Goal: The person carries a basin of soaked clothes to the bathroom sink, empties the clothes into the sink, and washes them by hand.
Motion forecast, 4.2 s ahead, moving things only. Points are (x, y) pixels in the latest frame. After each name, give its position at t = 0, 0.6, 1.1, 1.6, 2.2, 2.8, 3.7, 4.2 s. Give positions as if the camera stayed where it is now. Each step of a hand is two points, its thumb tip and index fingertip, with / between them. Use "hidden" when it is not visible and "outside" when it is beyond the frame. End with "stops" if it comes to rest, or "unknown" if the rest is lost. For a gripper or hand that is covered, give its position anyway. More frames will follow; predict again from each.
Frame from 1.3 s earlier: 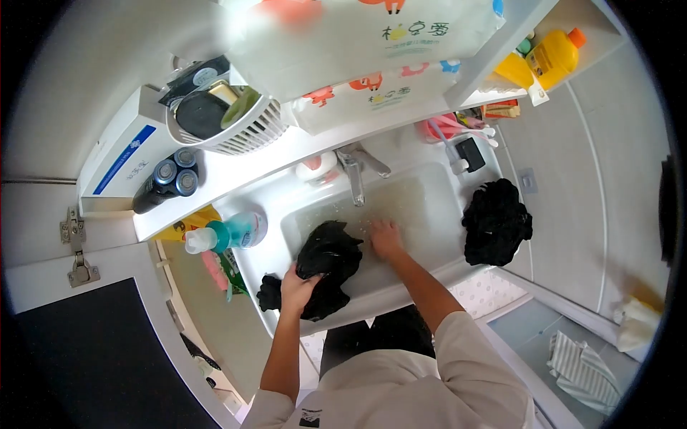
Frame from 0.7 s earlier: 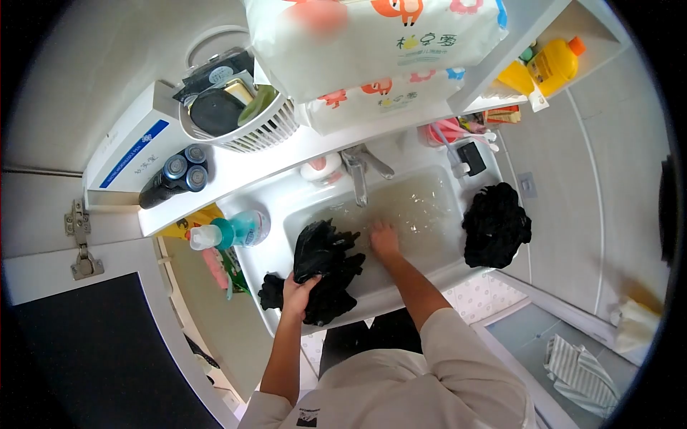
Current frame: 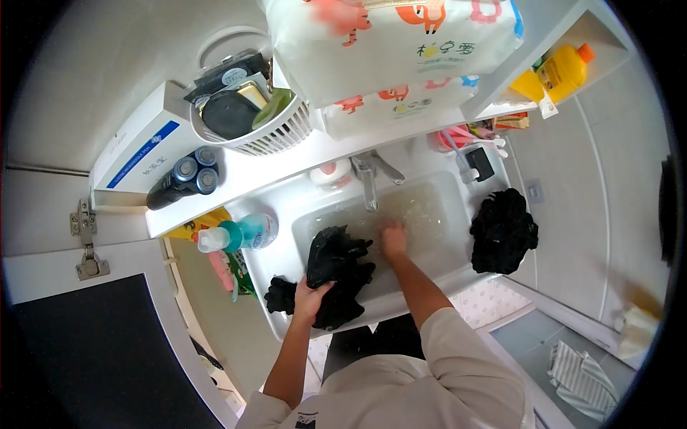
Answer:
large bundle of wet black clothes: (337, 275) (352, 277) (372, 266) (399, 250) (391, 261) (426, 279) stops
small black sock: (280, 295) (280, 295) (280, 295) (280, 295) (292, 286) (372, 228) (377, 221) (371, 229)
chrome faucet lever: (386, 168) (386, 168) (386, 168) (386, 168) (386, 168) (373, 159) (386, 169) (386, 169)
left hand: (332, 283)/(325, 273) (334, 276)/(341, 273) (350, 247)/(365, 251) (309, 283)/(298, 270) (292, 292)/(282, 279) (364, 219)/(383, 209) (364, 205)/(384, 202) (362, 218)/(386, 215)
right hand: (385, 238)/(383, 229) (396, 237)/(385, 234) (391, 244)/(390, 239) (424, 242)/(432, 234) (419, 255)/(433, 235) (370, 170)/(373, 142) (410, 176)/(403, 162) (363, 225)/(358, 217)

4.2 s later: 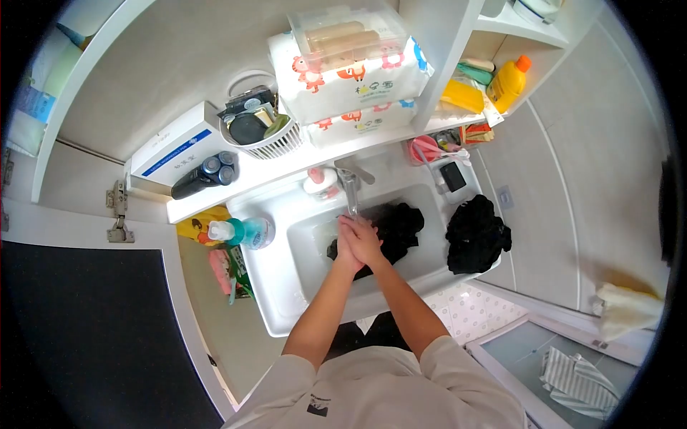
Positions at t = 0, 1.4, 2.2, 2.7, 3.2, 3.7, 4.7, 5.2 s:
small black sock: (354, 232) (357, 237) (357, 237) (350, 251) (374, 236) (363, 258) (360, 245) (385, 279)
left hand: (346, 221)/(367, 219) (349, 223)/(363, 216) (346, 221)/(353, 229) (332, 235)/(367, 230) (314, 251)/(345, 254) (336, 251)/(362, 248) (363, 231)/(363, 244) (370, 248)/(408, 243)
right hand: (346, 225)/(343, 219) (371, 230)/(374, 211) (374, 240)/(375, 217) (349, 255)/(347, 242) (367, 223)/(372, 234) (366, 239)/(360, 251) (413, 270)/(413, 260) (377, 276)/(378, 260)

